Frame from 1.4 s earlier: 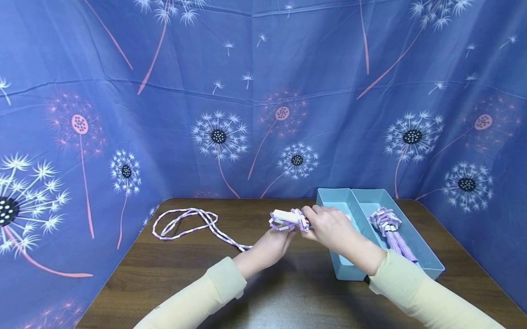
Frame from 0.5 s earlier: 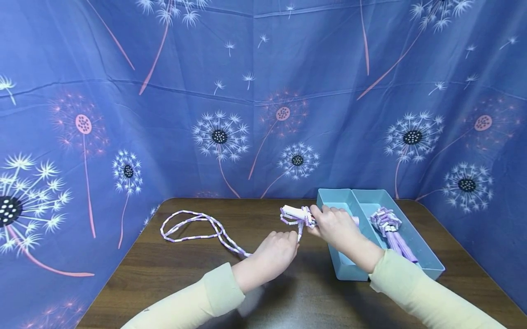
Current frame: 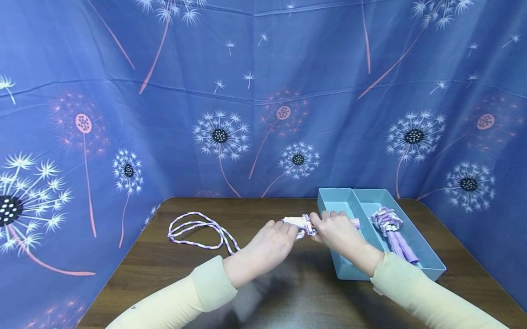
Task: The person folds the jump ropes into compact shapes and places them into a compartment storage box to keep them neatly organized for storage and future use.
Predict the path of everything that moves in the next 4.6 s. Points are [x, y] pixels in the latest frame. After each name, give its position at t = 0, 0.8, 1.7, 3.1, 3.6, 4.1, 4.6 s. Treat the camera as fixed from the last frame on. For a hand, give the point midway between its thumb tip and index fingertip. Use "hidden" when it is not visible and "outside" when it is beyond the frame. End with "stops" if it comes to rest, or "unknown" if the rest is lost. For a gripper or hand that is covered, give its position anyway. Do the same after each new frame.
purple and white beaded jump rope: [307, 226] [300, 241] [297, 238] [303, 213] [305, 220] [302, 231] [298, 243]
left hand: [297, 235] [291, 220] [294, 230] [299, 242] [300, 246] [298, 241] [291, 232]
right hand: [320, 226] [312, 244] [306, 238] [314, 221] [320, 223] [315, 234] [313, 247]

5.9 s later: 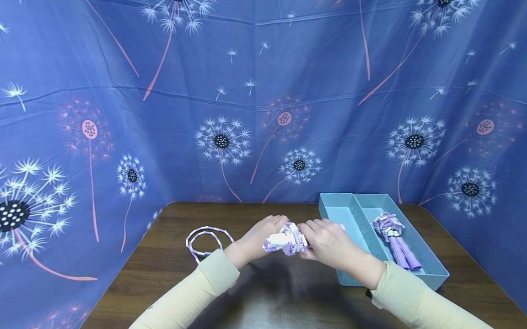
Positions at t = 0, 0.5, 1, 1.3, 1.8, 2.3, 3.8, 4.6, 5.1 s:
purple and white beaded jump rope: [296, 239] [298, 230] [302, 221] [305, 214] [317, 204] [318, 214] [299, 242] [301, 233] [303, 226]
left hand: [293, 233] [295, 236] [300, 242] [302, 248] [303, 262] [299, 246] [283, 222] [297, 230] [296, 225]
right hand: [305, 243] [307, 233] [313, 226] [315, 221] [329, 214] [333, 221] [311, 245] [310, 235] [311, 230]

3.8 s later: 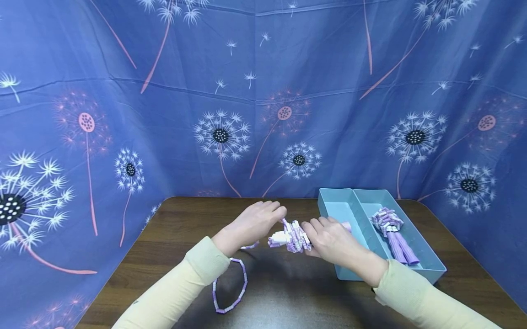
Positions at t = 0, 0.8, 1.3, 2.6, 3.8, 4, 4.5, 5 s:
purple and white beaded jump rope: [298, 238] [301, 228] [302, 222] [309, 206] [297, 238] [295, 243] [292, 253] [293, 250]
left hand: [283, 218] [297, 226] [295, 221] [294, 244] [290, 225] [288, 222] stops
right hand: [310, 240] [309, 231] [311, 226] [322, 216] [312, 241] [311, 247] [305, 253] [300, 245]

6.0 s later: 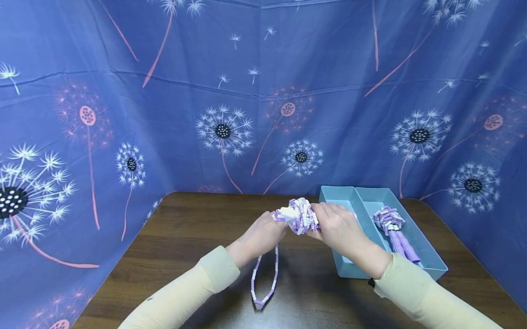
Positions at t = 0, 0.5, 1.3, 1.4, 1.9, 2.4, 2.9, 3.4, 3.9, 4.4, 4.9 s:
purple and white beaded jump rope: [304, 217] [305, 209] [307, 207] [307, 208] [307, 215] [303, 229] [296, 249] [293, 256] [295, 243] [295, 236] [299, 224]
left hand: [292, 228] [292, 230] [293, 235] [293, 234] [295, 230] [295, 227] [294, 230] [294, 224] [298, 223] [303, 230] [299, 222]
right hand: [313, 220] [317, 215] [321, 215] [322, 215] [322, 219] [317, 233] [315, 252] [307, 255] [303, 243] [305, 238] [311, 229]

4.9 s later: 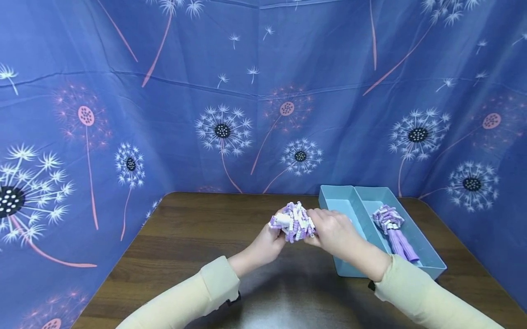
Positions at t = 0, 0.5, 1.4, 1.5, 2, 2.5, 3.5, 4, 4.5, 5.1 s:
purple and white beaded jump rope: [299, 223] [301, 214] [308, 210] [308, 210] [309, 208] [310, 210] [309, 213] [310, 218] [312, 219] [308, 224]

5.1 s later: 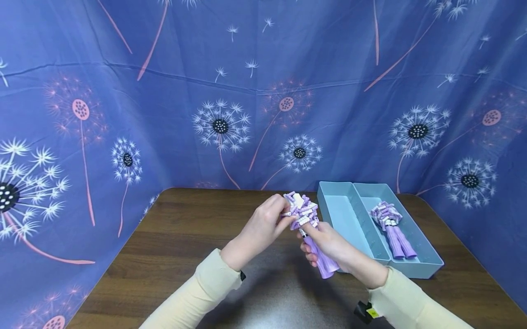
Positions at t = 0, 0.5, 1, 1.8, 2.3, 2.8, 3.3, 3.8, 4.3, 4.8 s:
purple and white beaded jump rope: [307, 221] [307, 222] [307, 222] [309, 222] [309, 223] [310, 223] [311, 222] [311, 222] [322, 214] [344, 206]
left hand: [297, 217] [298, 216] [294, 213] [300, 216] [299, 222] [301, 227] [300, 221] [300, 218] [295, 216] [272, 221]
right hand: [304, 234] [304, 236] [302, 236] [307, 234] [306, 236] [308, 236] [310, 235] [310, 235] [321, 226] [346, 220]

